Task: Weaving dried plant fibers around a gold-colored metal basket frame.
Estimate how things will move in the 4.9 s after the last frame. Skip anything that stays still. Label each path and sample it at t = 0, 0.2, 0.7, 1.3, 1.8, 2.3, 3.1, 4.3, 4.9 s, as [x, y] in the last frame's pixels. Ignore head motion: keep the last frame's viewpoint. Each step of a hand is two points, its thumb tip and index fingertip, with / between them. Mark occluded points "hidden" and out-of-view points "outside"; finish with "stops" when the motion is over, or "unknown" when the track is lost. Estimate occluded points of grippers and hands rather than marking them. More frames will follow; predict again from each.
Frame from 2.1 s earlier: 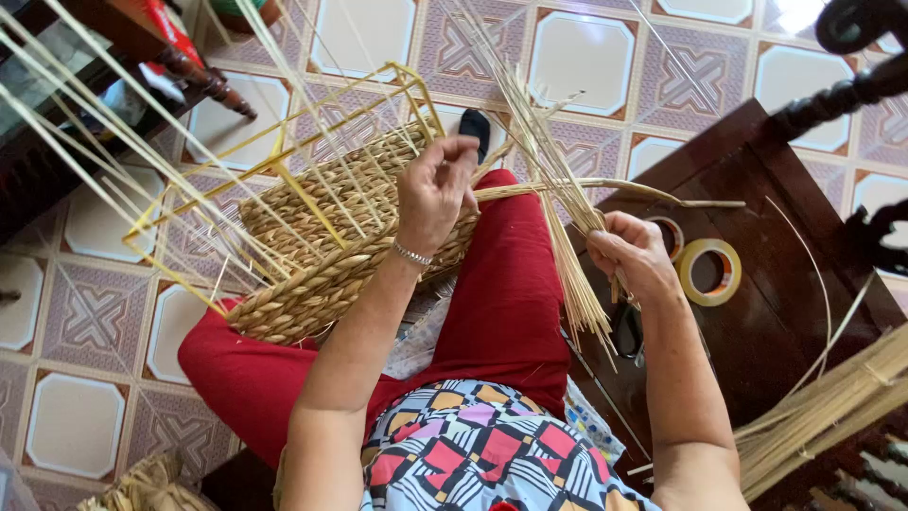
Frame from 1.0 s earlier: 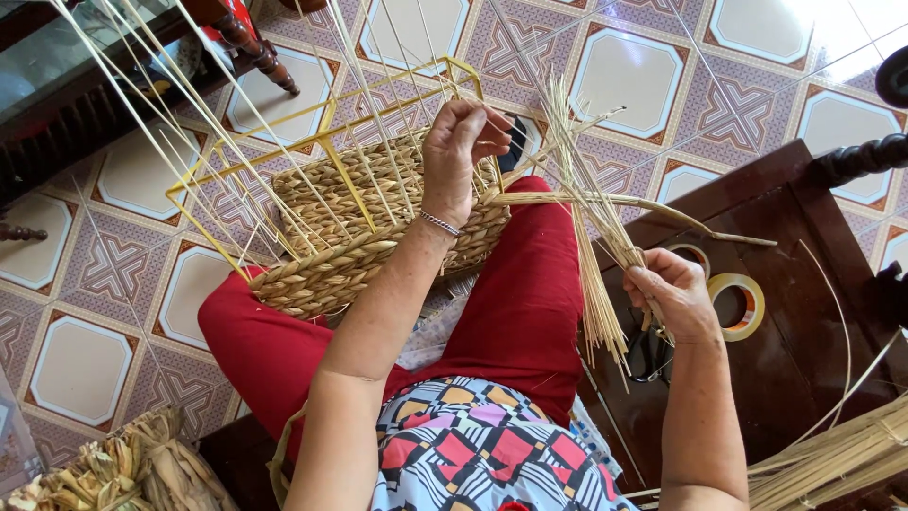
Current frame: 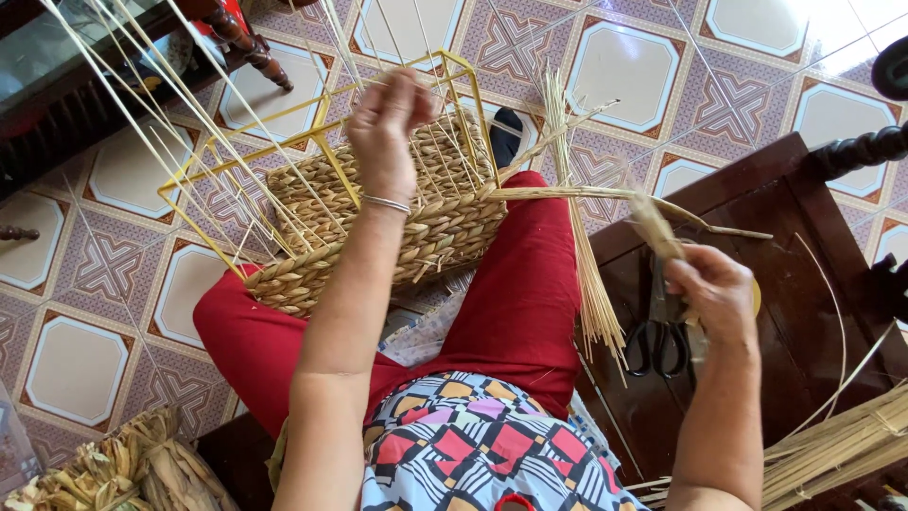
small tied bundle of thin reeds: [661, 238] [758, 237] [782, 270] stops
single thin reed: [390, 81] [318, 63] [462, 127] [624, 239] [685, 269] [544, 273] [569, 287] [531, 254] [531, 241]
left hand: [401, 77]/[416, 79] [328, 59]/[345, 60] [429, 88]/[442, 95] [518, 192]/[530, 181] [505, 140]/[510, 160] [508, 139]/[528, 122] [522, 171]/[516, 169] [485, 154]/[476, 145] [493, 161]/[476, 141]
right hand: [670, 265]/[674, 248] [748, 272]/[752, 263] [593, 217]/[583, 191] [638, 205]/[631, 195] [766, 242]/[776, 233] [516, 195]/[517, 186] [510, 199]/[517, 190] [512, 141]/[505, 159] [519, 154]/[516, 155]

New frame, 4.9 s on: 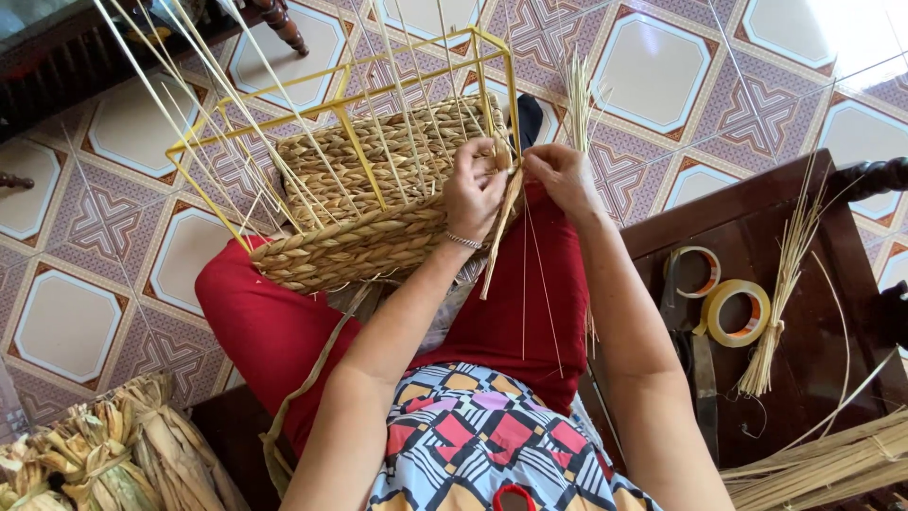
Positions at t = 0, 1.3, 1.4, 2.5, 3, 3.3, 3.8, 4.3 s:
woven basket with gold metal frame: [372, 177] [371, 176] [371, 177] [377, 175] [375, 174] [385, 169] [421, 177] [387, 165]
single thin reed: [532, 248] [524, 249] [523, 249] [527, 247] [525, 255] [527, 257] [531, 275] [530, 251]
left hand: [502, 163]/[488, 141] [432, 271]/[424, 280] [402, 262]/[419, 258] [504, 191]/[500, 191] [437, 183]/[437, 185] [436, 185]/[437, 178] [225, 320]/[221, 315] [230, 418]/[206, 422]
right hand: [529, 159]/[526, 159] [513, 176]/[506, 157] [513, 175]/[507, 159] [521, 162]/[520, 153] [496, 183]/[499, 179] [508, 159]/[507, 154] [539, 148]/[543, 145] [556, 115]/[558, 111]

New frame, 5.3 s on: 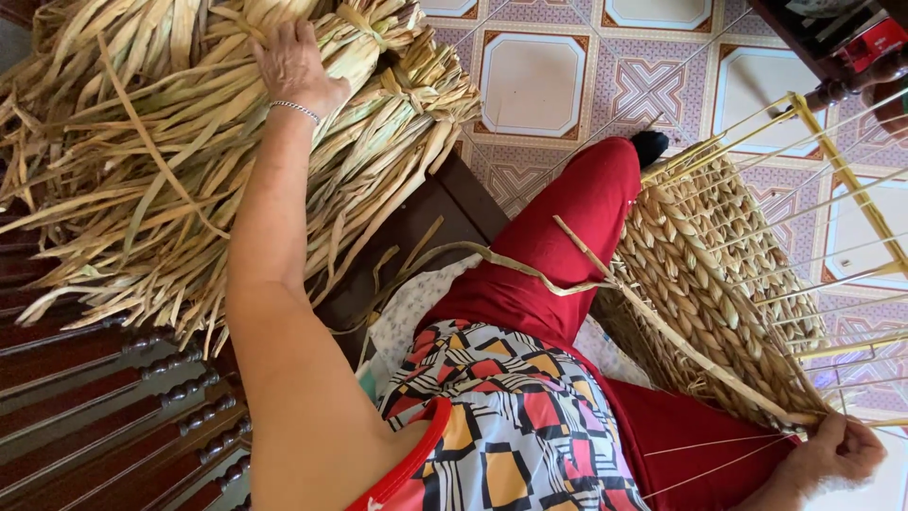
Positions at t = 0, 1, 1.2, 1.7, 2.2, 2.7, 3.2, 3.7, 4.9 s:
single thin reed: [738, 454] [743, 444] [742, 439] [743, 437] [727, 438] stops
tied bundle of dried fibers: [376, 163] [376, 163] [371, 152] [382, 146] [450, 225] [596, 295] [595, 297] [589, 280] [548, 307]
large bundle of pale dried fibers: [234, 128] [194, 89] [189, 83] stops
long flat dried fiber strand: hidden hidden hidden hidden hidden [651, 257] [652, 250] [639, 231] [853, 252]
right hand: [832, 428]/[841, 429] [836, 415]/[842, 416] [833, 413]/[842, 413] [835, 405]/[843, 406] [833, 393]/[866, 405] [659, 281]/[700, 275] [663, 278]/[674, 266] [673, 289]/[684, 284] [826, 255]/[821, 248]

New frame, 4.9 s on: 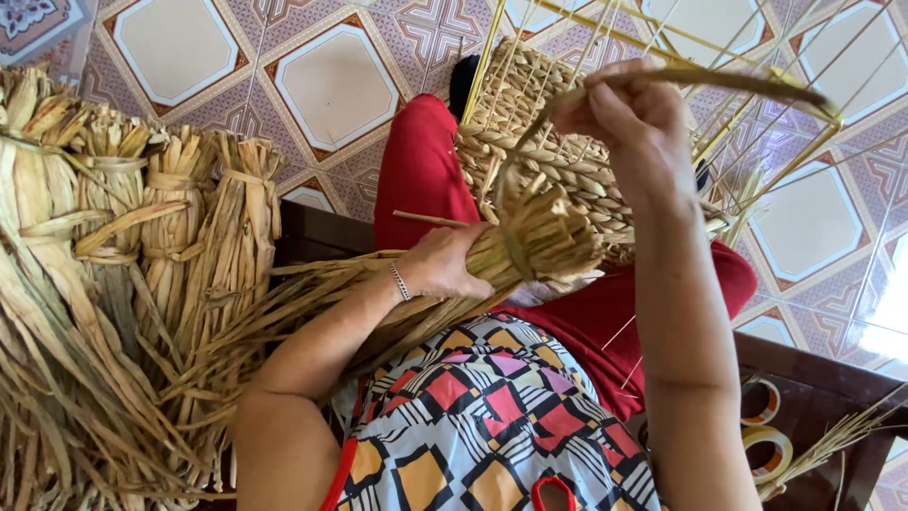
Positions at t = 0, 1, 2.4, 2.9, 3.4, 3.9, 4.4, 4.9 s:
tied bundle of dried fibers: [426, 291] [433, 281] [309, 292] [342, 237] stops
long flat dried fiber strand: [624, 78] hidden [675, 233] [663, 276] [541, 143] hidden hidden hidden
left hand: [487, 292]/[490, 232] [479, 282]/[483, 214] [328, 245]/[270, 208] [496, 171]/[468, 172] outside unknown
right hand: [608, 94]/[600, 91] [525, 258]/[519, 239] [695, 220]/[685, 224] [730, 273]/[723, 263] [683, 259]/[663, 253] [732, 228]/[745, 215] [712, 214]/[723, 210] [717, 218]/[726, 217]

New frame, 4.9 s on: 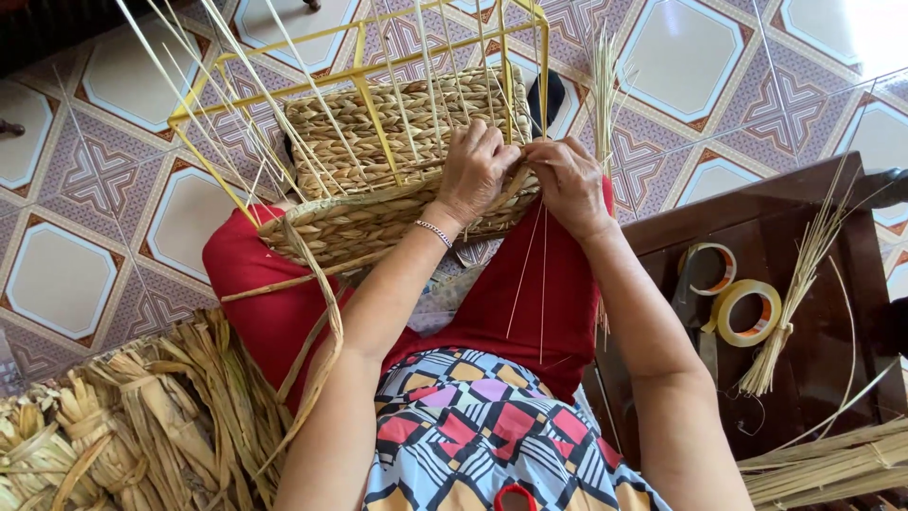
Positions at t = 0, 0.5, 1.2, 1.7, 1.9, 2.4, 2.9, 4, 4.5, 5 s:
long bent dried fiber strand: [301, 244] [291, 241] [318, 204] [339, 228] [298, 231] hidden hidden hidden [322, 116] [350, 150]
left hand: [506, 152]/[511, 152] [448, 208]/[449, 205] [479, 143]/[480, 110] [455, 183]/[485, 187] [469, 196]/[472, 153] [410, 214]/[399, 211] [376, 216]/[377, 205] [429, 203]/[434, 201] [391, 197]/[394, 175] [465, 128]/[467, 122]
right hand: [530, 158]/[533, 155] [524, 139]/[513, 123] [517, 156]/[515, 150] [502, 149]/[501, 143] [506, 160]/[502, 158] [509, 144]/[512, 141] [527, 106]/[517, 109] [499, 167]/[486, 144] [499, 148]/[500, 132] [500, 151]/[500, 137]

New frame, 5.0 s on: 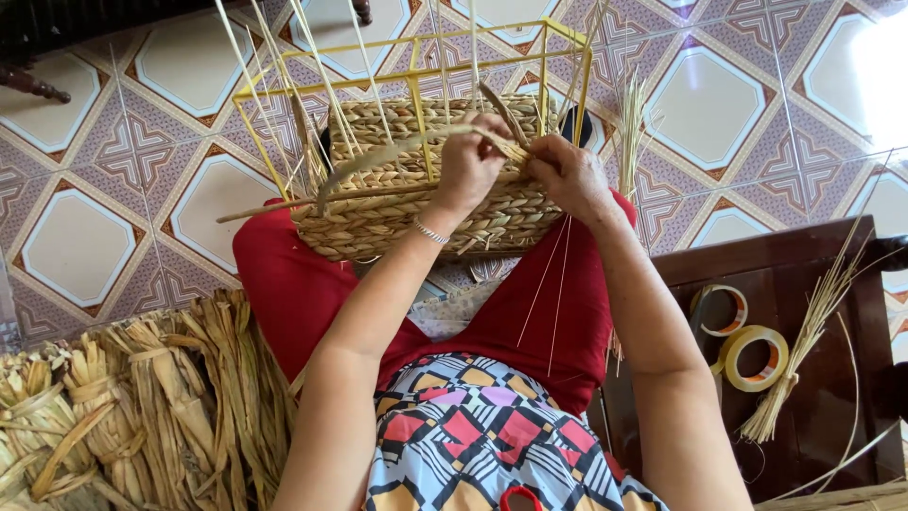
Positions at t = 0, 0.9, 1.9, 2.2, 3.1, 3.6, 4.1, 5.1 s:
long bent dried fiber strand: [390, 148] [327, 189] [328, 119] [323, 200] [307, 212] [313, 202] [319, 203] [357, 132]
left hand: [501, 139]/[503, 133] [447, 187]/[445, 185] [477, 200]/[479, 186] [489, 156]/[494, 151] [429, 191]/[424, 192] [441, 198]/[435, 192] [432, 221]/[435, 216] [453, 217]/[456, 208]
right hand: [531, 164]/[532, 151] [524, 152]/[525, 154] [511, 167]/[510, 156] [517, 167]/[517, 155] [500, 156]/[508, 157] [500, 158]/[490, 153] [492, 172]/[489, 161] [498, 174]/[501, 156]

